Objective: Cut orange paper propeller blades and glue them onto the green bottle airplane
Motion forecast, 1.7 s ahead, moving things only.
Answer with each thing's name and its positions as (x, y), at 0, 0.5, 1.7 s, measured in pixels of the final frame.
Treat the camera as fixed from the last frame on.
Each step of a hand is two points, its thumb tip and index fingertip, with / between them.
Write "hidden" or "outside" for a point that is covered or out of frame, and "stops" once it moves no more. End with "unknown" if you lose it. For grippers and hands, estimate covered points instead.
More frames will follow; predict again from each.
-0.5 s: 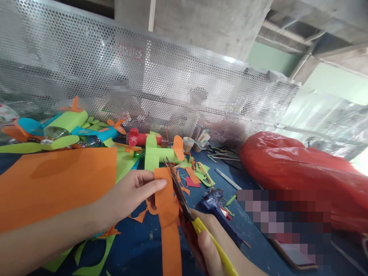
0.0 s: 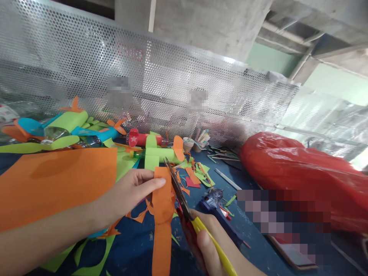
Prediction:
orange paper propeller cutout: (163, 219) hidden (137, 188)
right hand: (195, 227)/(180, 239) (197, 227)/(193, 241) (190, 217)/(188, 235)

